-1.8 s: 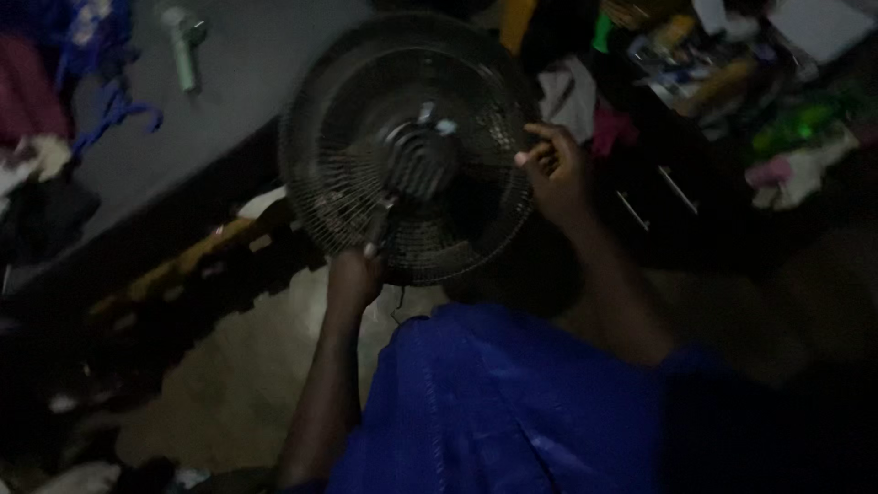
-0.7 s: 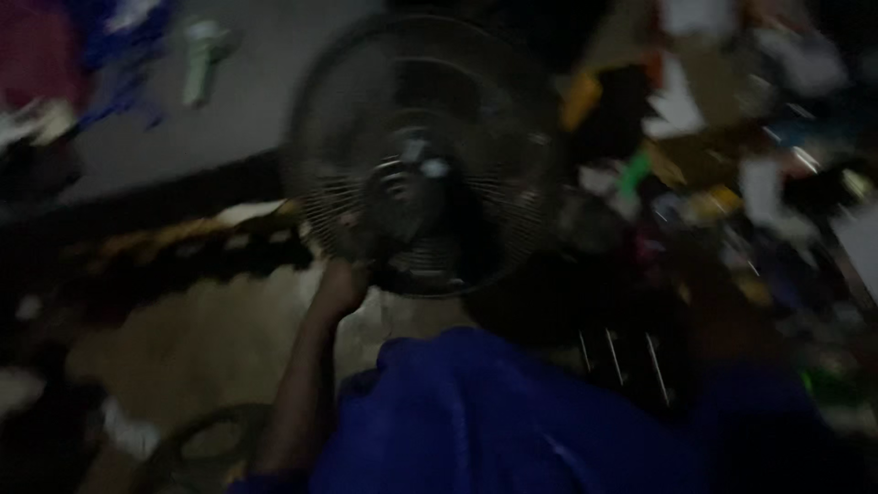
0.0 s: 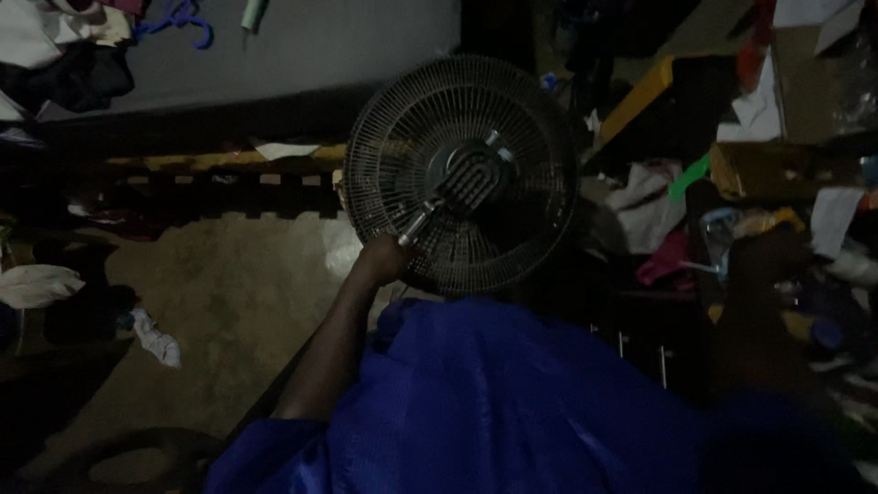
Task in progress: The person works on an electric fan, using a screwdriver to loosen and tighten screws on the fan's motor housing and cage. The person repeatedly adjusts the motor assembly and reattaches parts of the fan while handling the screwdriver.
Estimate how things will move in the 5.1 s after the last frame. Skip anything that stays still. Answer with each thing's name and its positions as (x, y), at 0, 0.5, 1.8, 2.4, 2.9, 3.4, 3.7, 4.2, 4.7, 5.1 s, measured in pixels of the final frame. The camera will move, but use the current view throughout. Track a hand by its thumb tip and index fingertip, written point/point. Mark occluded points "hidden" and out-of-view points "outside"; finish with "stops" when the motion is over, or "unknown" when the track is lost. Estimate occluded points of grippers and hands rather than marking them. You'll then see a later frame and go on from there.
black pedestal fan: (465, 176) (463, 185) (389, 38) outside outside outside stops
dark-handled screwdriver: hidden (558, 215) outside outside outside outside outside outside outside outside
left hand: (412, 250)/(400, 259) (410, 256)/(401, 269) (332, 88)/(320, 100) (321, 51)/(312, 71) outside/(317, 47) outside/(328, 47) stops
right hand: (691, 143)/(696, 137) (577, 222)/(564, 200) outside outside outside outside outside outside outside outside

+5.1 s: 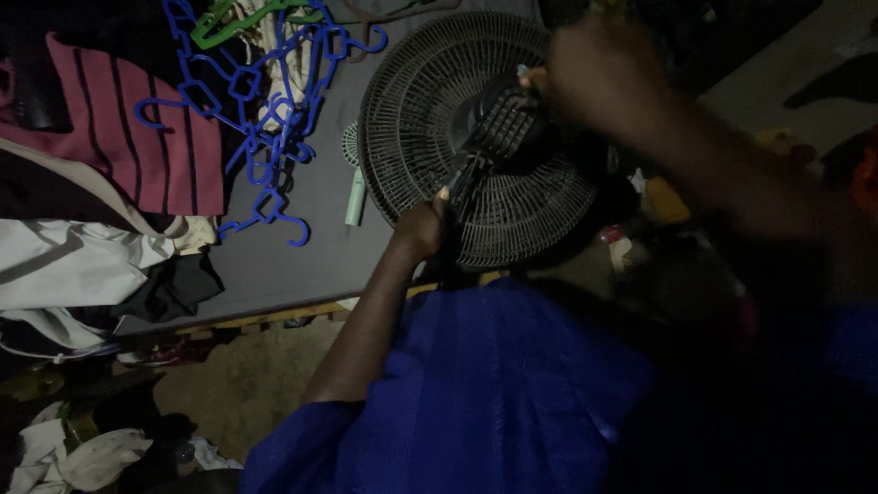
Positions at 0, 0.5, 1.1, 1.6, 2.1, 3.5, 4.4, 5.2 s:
dark-handled screwdriver: (542, 75) (538, 83) hidden hidden hidden (531, 80) (527, 67) (536, 73)
left hand: (442, 189)/(437, 221) (443, 189)/(442, 219) (446, 192)/(444, 220) (444, 189)/(443, 220) (443, 189)/(444, 220) (444, 189)/(441, 222) (449, 189)/(442, 194) (443, 184)/(440, 223)
right hand: (535, 92)/(582, 85) (545, 89)/(568, 80) (539, 87)/(554, 80) (538, 85)/(555, 71) (528, 76)/(534, 67) (524, 82)/(521, 46) (518, 63)/(517, 31) (543, 63)/(556, 39)

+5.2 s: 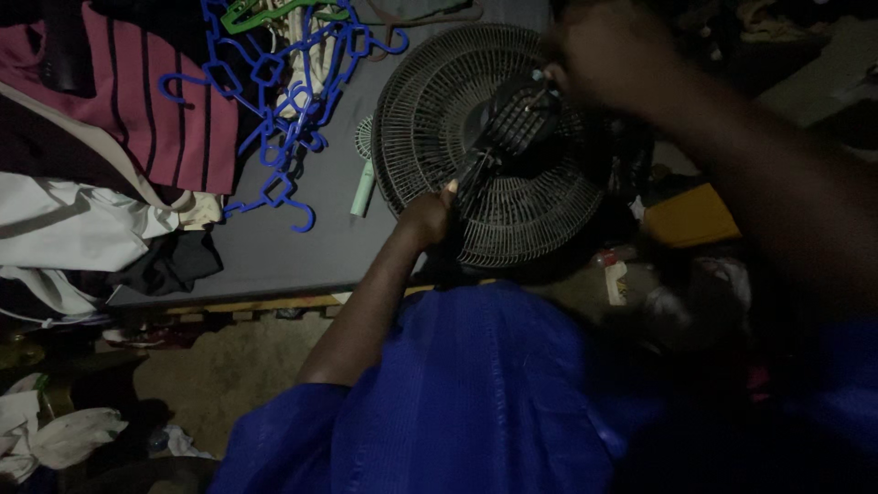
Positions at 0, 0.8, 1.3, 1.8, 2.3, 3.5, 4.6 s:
dark-handled screwdriver: (550, 80) (541, 95) (558, 84) (575, 73) (592, 61) (577, 73) (572, 74)
left hand: (451, 183)/(443, 223) (452, 181)/(444, 217) (453, 185)/(446, 200) (455, 184)/(444, 205) (453, 182)/(444, 214) (452, 182)/(443, 223) (451, 185)/(442, 224)
right hand: (557, 70)/(571, 49) (536, 109)/(538, 95) (543, 113)/(553, 113) (540, 106)/(546, 110) (583, 33)/(585, 37) (560, 47)/(579, 54) (541, 62)/(572, 69)

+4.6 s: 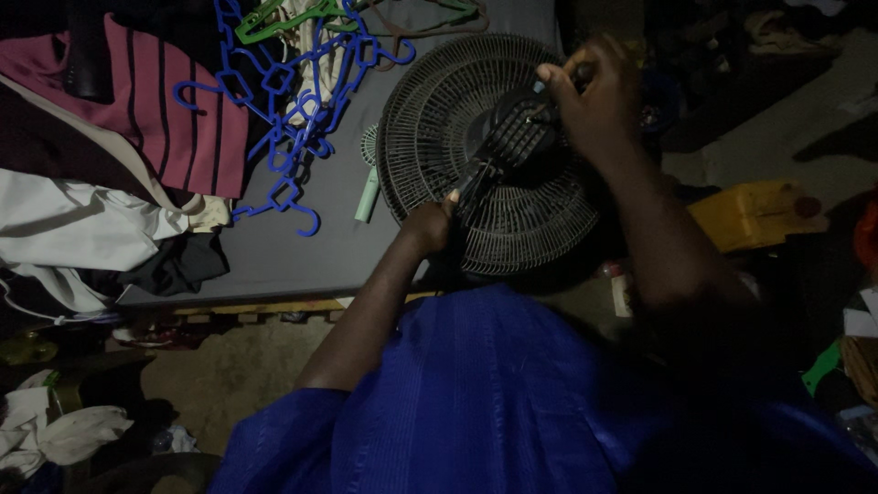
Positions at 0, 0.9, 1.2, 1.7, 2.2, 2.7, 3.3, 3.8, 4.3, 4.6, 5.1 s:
dark-handled screwdriver: (572, 85) (585, 103) (589, 107) (576, 117) (570, 106) (568, 104) (568, 105) (566, 104) (561, 96) (564, 97) (584, 105)
left hand: (453, 192)/(445, 231) (453, 190)/(445, 221) (453, 191)/(442, 227) (452, 192)/(443, 229) (454, 191)/(445, 223) (454, 190)/(447, 226) (454, 196)/(445, 218) (454, 191)/(446, 224) (458, 197)/(447, 208) (454, 193)/(445, 224) (453, 192)/(444, 222)
right hand: (542, 73)/(572, 79) (589, 81)/(605, 75) (596, 90)/(614, 85) (566, 118)/(587, 95) (559, 107)/(574, 80) (563, 103)/(576, 77) (562, 102)/(576, 78) (558, 103)/(571, 79) (555, 109)/(564, 73) (546, 96)/(556, 75) (592, 92)/(596, 63)

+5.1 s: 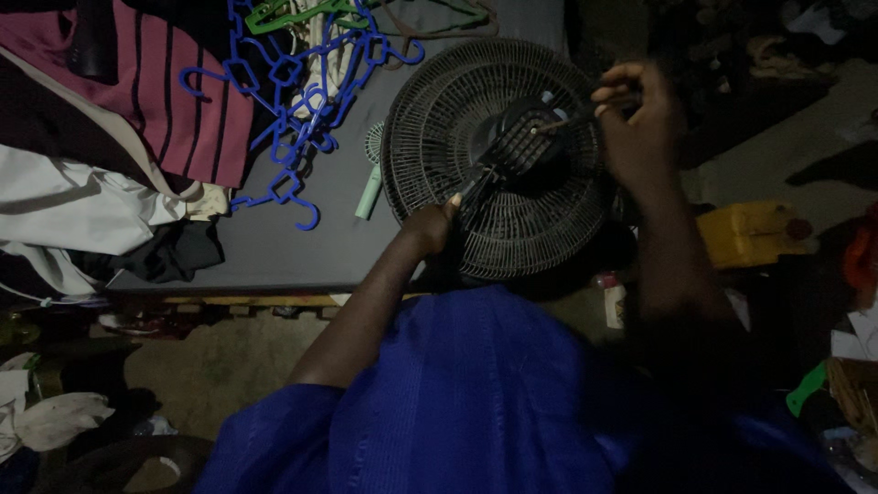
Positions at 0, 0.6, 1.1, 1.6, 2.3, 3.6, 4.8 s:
dark-handled screwdriver: (591, 115) (566, 115) (554, 104) (576, 102) (559, 127) hidden hidden
right hand: (600, 104)/(606, 75) (576, 122)/(571, 95) (548, 90)/(554, 77) (572, 83)/(581, 79) (554, 127)/(556, 124) (513, 283)/(525, 232) (548, 165)/(493, 119)

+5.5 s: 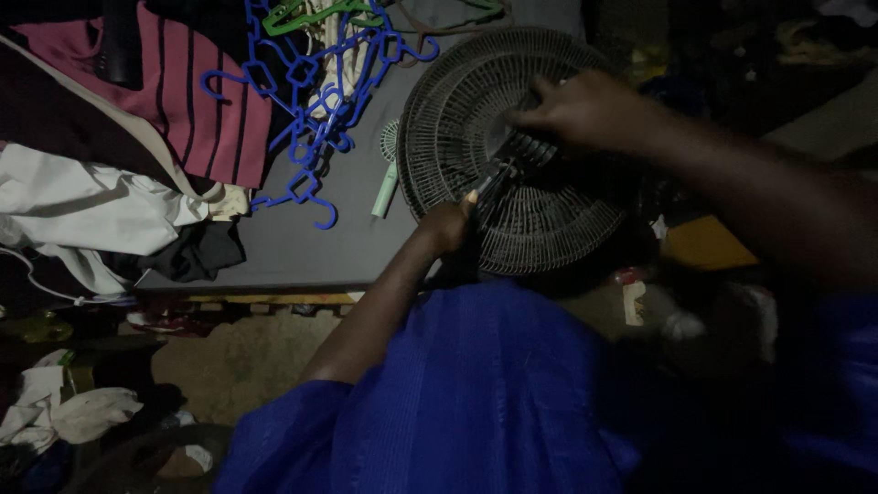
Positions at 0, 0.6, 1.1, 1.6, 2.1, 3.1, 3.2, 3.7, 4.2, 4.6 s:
dark-handled screwdriver: hidden hidden (536, 254) (522, 239) (543, 223) (498, 222) (499, 222) (503, 230) hidden hidden
left hand: (473, 196)/(464, 220) (474, 195)/(466, 230) (481, 204)/(471, 216) (479, 193)/(468, 213) (478, 189)/(466, 216) (483, 202)/(476, 198) (482, 195)/(472, 214) (481, 195)/(470, 231) (482, 194)/(471, 224) (482, 194)/(472, 224)
right hand: (556, 139)/(504, 116) (563, 163)/(503, 123) (501, 193)/(505, 198) (517, 178)/(506, 187) (540, 162)/(531, 173) (518, 157)/(509, 174) (519, 157)/(510, 170) (515, 164)/(509, 177) (530, 172)/(606, 101) (532, 170)/(589, 96)

